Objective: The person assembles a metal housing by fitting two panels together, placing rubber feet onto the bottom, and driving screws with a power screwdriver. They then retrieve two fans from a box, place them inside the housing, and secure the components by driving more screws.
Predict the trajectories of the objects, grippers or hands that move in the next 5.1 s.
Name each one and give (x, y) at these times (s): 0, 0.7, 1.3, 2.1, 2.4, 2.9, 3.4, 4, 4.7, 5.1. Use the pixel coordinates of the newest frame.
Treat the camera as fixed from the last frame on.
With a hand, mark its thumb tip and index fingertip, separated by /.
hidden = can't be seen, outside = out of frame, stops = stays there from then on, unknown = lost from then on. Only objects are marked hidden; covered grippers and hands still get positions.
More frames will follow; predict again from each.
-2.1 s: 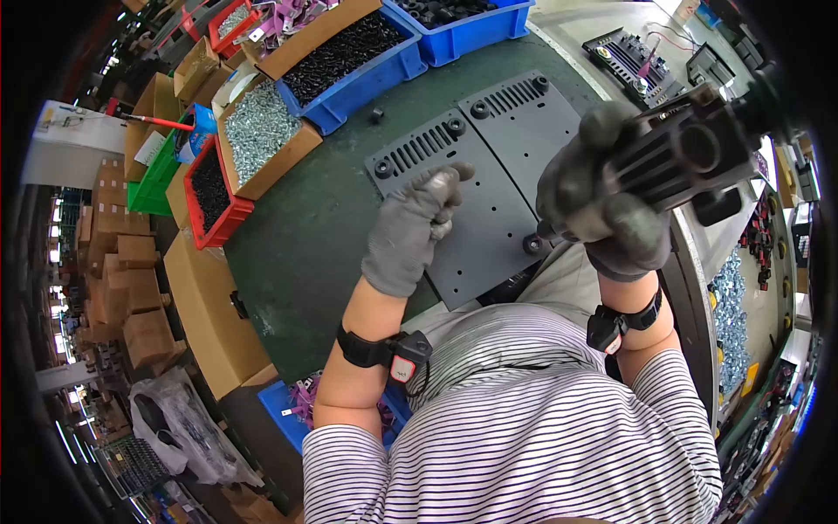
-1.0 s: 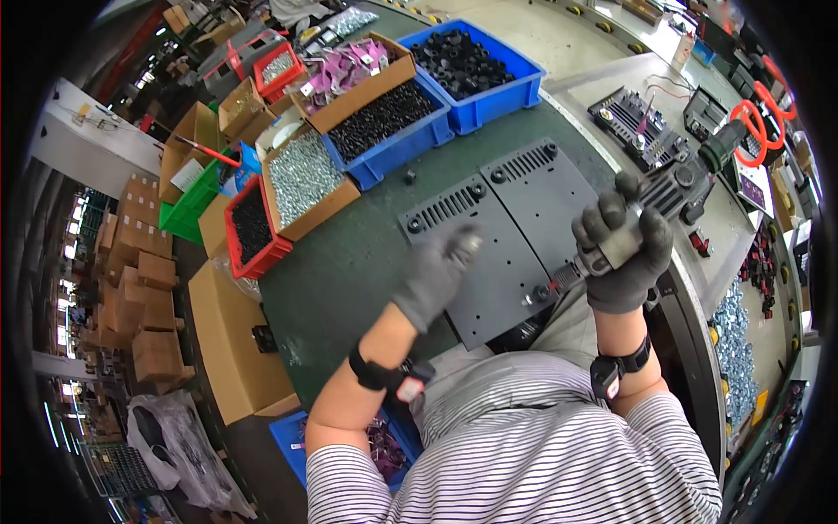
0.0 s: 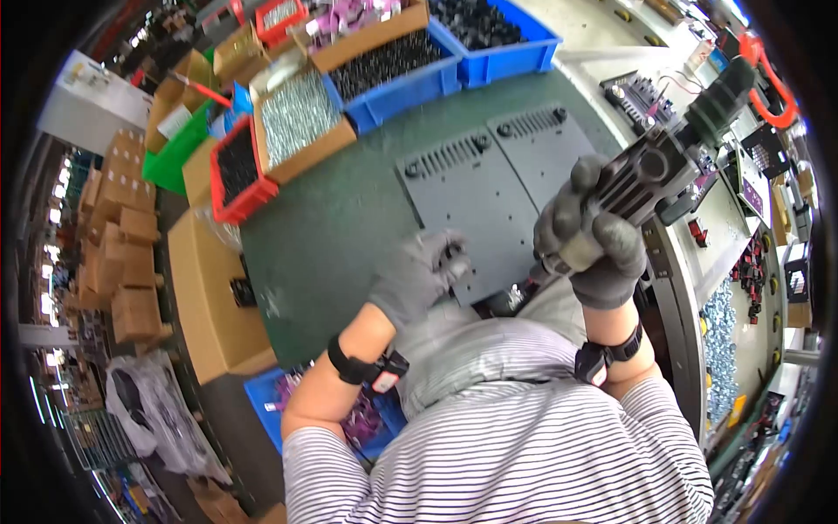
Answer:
pneumatic screwdriver with orange hose: (622, 194) (512, 221) (465, 193) (541, 288) (520, 209) (528, 182) (523, 182) (519, 189) (545, 248) (599, 304)
black rubber foot: (454, 254) hidden hidden hidden (469, 289) stops
left hand: (466, 269)/(455, 240) (479, 295)/(462, 285) (477, 284)/(483, 255) (455, 245)/(470, 219) (326, 103)/(312, 93) (238, 133)/(237, 127) (238, 166)/(237, 169) (210, 170)/(214, 169) (324, 160)/(347, 157) (502, 183)/(524, 188)
right hand: (608, 227)/(580, 170) (444, 270)/(445, 267) (452, 268)/(445, 198) (522, 285)/(492, 292) (517, 211)/(496, 209) (530, 188)/(512, 183) (529, 195)/(510, 185) (524, 197)/(505, 186) (558, 295)/(523, 241) (598, 361)/(582, 293)

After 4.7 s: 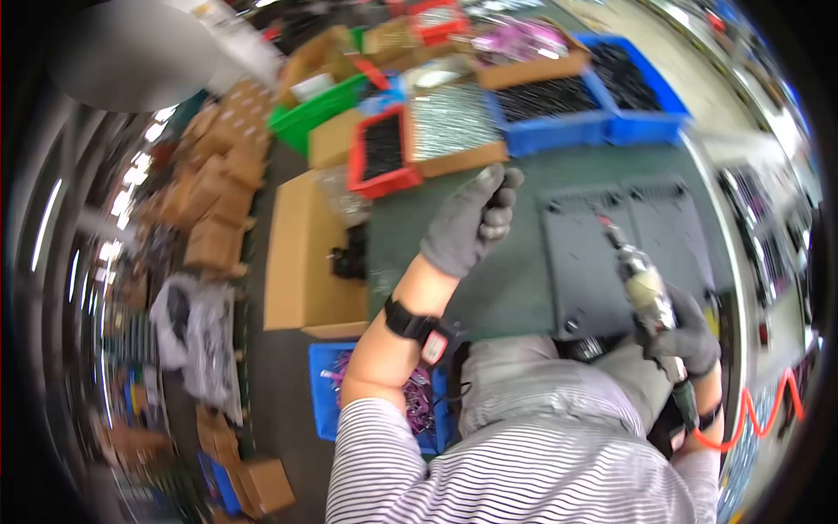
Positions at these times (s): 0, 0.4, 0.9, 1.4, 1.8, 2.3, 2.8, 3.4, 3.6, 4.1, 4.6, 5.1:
pneumatic screwdriver with orange hose: (652, 308) (677, 370) (681, 396) (682, 411) (664, 415) (660, 411) (663, 406) (677, 408) (668, 376) (643, 354) (664, 347) (715, 357)
bent black metal housing panel: (587, 266) (587, 266) (587, 266) (587, 266) (587, 266) (587, 266) (587, 266) (587, 266) (587, 266) (587, 266) (578, 256) (615, 263)
small black screw: hidden (642, 258) (664, 301) (678, 320) (666, 337) (659, 330) (659, 328) hidden hidden hidden hidden hidden
small black screw: hidden hidden hidden hidden hidden hidden hidden hidden hidden (586, 267) (611, 234) (700, 232)
left hand: (496, 173)/(516, 178) (635, 242)/(648, 252) (664, 287)/(666, 300) (658, 286)/(663, 292) (609, 244)/(625, 226) (600, 229)/(612, 229) (598, 229)/(606, 225) (609, 237)/(614, 243) (607, 249)/(617, 254) (589, 247)/(587, 259) (557, 371)/(542, 355) (630, 318)/(605, 299)
right hand: (652, 351)/(635, 297) (661, 418)/(666, 357) (665, 438)/(671, 389) (665, 454)/(672, 409) (648, 440)/(654, 410) (644, 438)/(651, 407) (648, 432)/(654, 398) (662, 452)/(665, 399) (656, 432)/(653, 366) (635, 402)/(626, 340) (655, 387)/(638, 330) (708, 404)/(699, 332)

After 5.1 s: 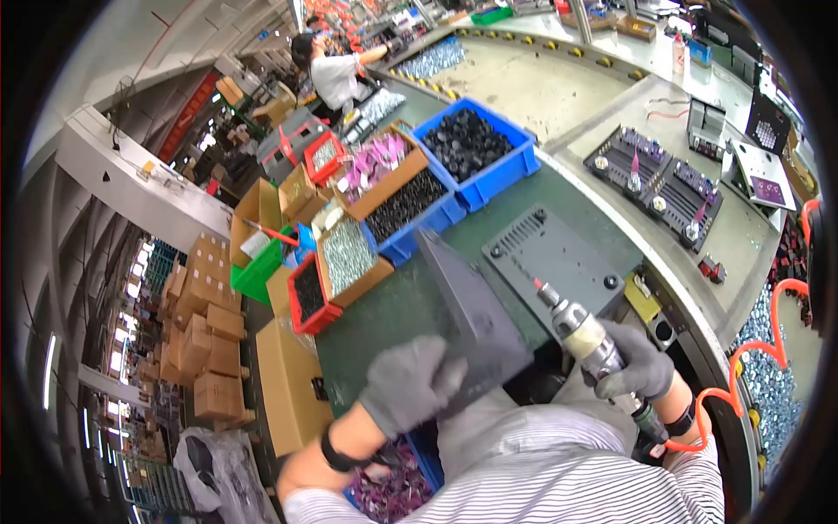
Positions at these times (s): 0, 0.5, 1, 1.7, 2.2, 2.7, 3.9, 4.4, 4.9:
pneumatic screwdriver with orange hose: (596, 351) (569, 369) (560, 365) (622, 370) (696, 388) (686, 317) stops
bent black metal housing panel: (471, 321) (466, 306) (475, 290) (456, 321) (460, 312) (460, 312) (454, 331) (463, 325) (464, 308)
bent black metal housing panel: (557, 262) (557, 262) (557, 262) (557, 262) (557, 262) (557, 262) (581, 241) (522, 274) (532, 254)
small black screw: (516, 262) (492, 305) (488, 299) hidden hidden hidden hidden hidden hidden
left hand: (464, 364)/(438, 359) (485, 316)/(462, 308) (484, 313)/(462, 306) (458, 261)/(463, 275) (405, 315)/(418, 304) (430, 415)/(417, 399) (450, 390)/(435, 367) (458, 380)/(456, 366) (467, 376)/(462, 363)
right hand: (597, 398)/(574, 337) (572, 419)/(557, 370) (559, 409)/(549, 366) (615, 413)/(615, 373) (687, 381)/(682, 382) (662, 359)/(645, 359) (637, 252)/(643, 208) (568, 315)/(590, 280) (565, 287)/(574, 254)

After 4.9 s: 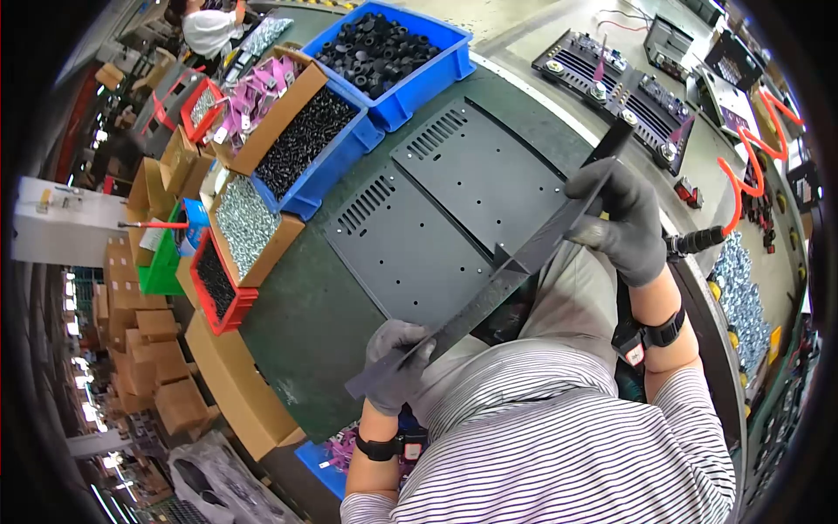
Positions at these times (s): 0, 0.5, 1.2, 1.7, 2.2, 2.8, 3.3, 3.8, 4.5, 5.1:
bent black metal housing panel: (412, 269) (547, 331) (547, 331) (547, 331) (547, 331) (547, 331) (547, 331) (464, 276) (394, 270) (372, 240)
bent black metal housing panel: (498, 183) (512, 186) (512, 186) (526, 172) (525, 182) (520, 187) (488, 166) stops
red rocker switch: hidden hidden (764, 268) (648, 216) (636, 192) (607, 164) (611, 171) stops
red rocker switch: hidden hidden (712, 196) (712, 196) (712, 196) (712, 196) (712, 196) (770, 229) (465, 305) (462, 293)
left hand: (434, 349)/(425, 337) (322, 334)/(313, 305) (554, 196)/(526, 143) (629, 218)/(587, 171) (620, 229)/(560, 189) (617, 183)/(552, 184) (479, 275)/(420, 249) (446, 374)/(408, 334) (437, 366)/(415, 330) (470, 343)/(422, 327)
right hand: (566, 235)/(570, 187) (741, 220)/(746, 202) (754, 272)/(761, 234) (651, 231)/(653, 198) (640, 211)/(638, 176) (611, 183)/(614, 125) (719, 188)/(728, 173) (752, 235)/(767, 219) (500, 359)/(486, 340) (505, 327)/(479, 306)

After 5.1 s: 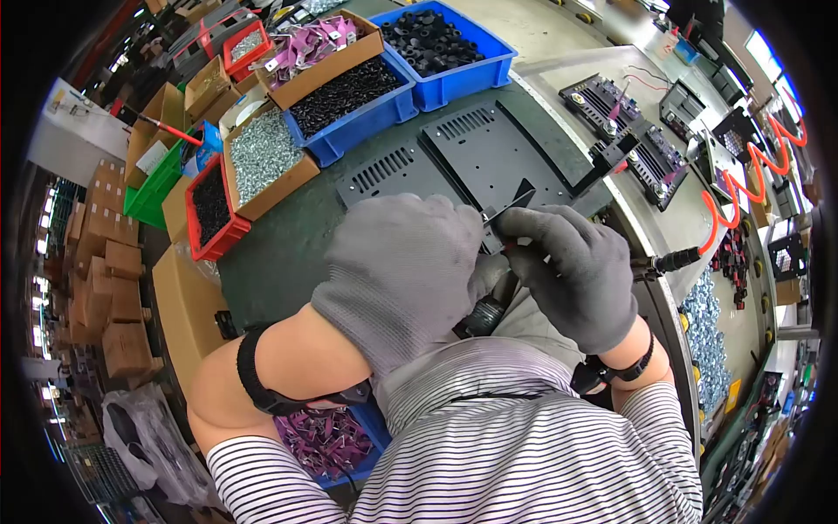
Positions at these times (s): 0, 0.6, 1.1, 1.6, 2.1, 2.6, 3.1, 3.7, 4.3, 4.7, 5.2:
bent black metal housing panel: (399, 183) (400, 180) (417, 226) stops
red rocker switch: (490, 223) (495, 220) hidden hidden hidden hidden hidden hidden hidden hidden (493, 240)
black cooling fan: hidden hidden hidden hidden hidden hidden hidden hidden (226, 293) (201, 229) (505, 166)
black cooling fan: hidden hidden hidden hidden hidden hidden hidden hidden (236, 316) (210, 274) (421, 204)
left hand: (492, 265)/(451, 243) (476, 241)/(445, 238) (198, 297)/(195, 294) (236, 337)/(237, 348) (269, 294)/(271, 301) (272, 278)/(264, 280) (280, 271)/(284, 275) (275, 286)/(272, 290) (223, 307)/(228, 310) (186, 250)/(206, 239) (414, 188)/(406, 207)
right hand: (523, 259)/(511, 224) (507, 230)/(527, 188) (535, 209)/(526, 175) (618, 145)/(595, 130) (438, 148)/(468, 110) (398, 143)/(413, 105) (393, 139)/(401, 102) (373, 132)/(372, 102) (479, 163)/(472, 128) (608, 203)/(585, 158) (722, 288)/(717, 265)

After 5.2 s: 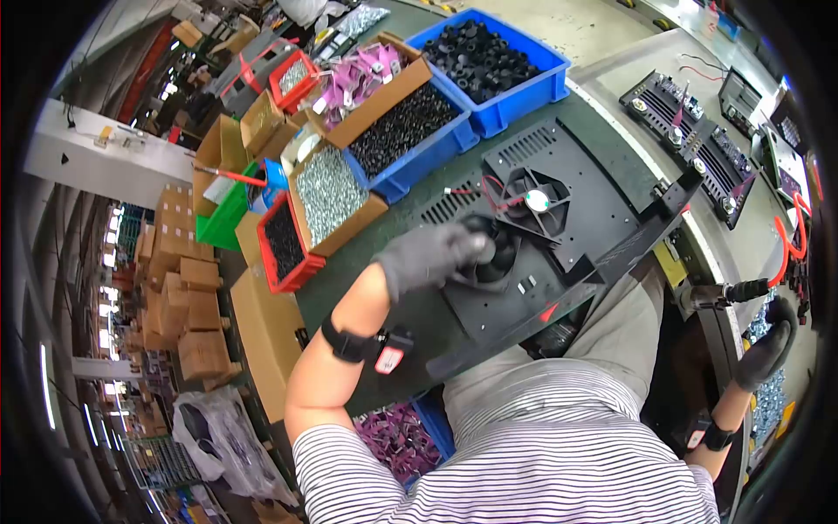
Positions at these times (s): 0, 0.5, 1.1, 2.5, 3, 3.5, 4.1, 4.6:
pneumatic screwdriver with orange hose: (724, 293) (718, 302) (719, 319) (659, 341) (669, 374) (677, 386) (672, 386) (703, 346)
small black screw: hidden hidden hidden hidden hidden (620, 301) (624, 312) (658, 239)
left hand: (479, 236)/(473, 249) (407, 141)/(381, 133) (384, 135)/(384, 138) (358, 341)/(372, 323) (541, 348)/(562, 340) (612, 288)/(622, 299) (630, 294)/(623, 307) (561, 356)/(546, 362)
right hand: (782, 322)/(781, 294) (726, 283)/(723, 289) (698, 329)/(692, 308) (658, 373)/(655, 322) (674, 416)/(657, 374) (676, 436)/(666, 379) (672, 433)/(662, 374) (697, 400)/(693, 333)

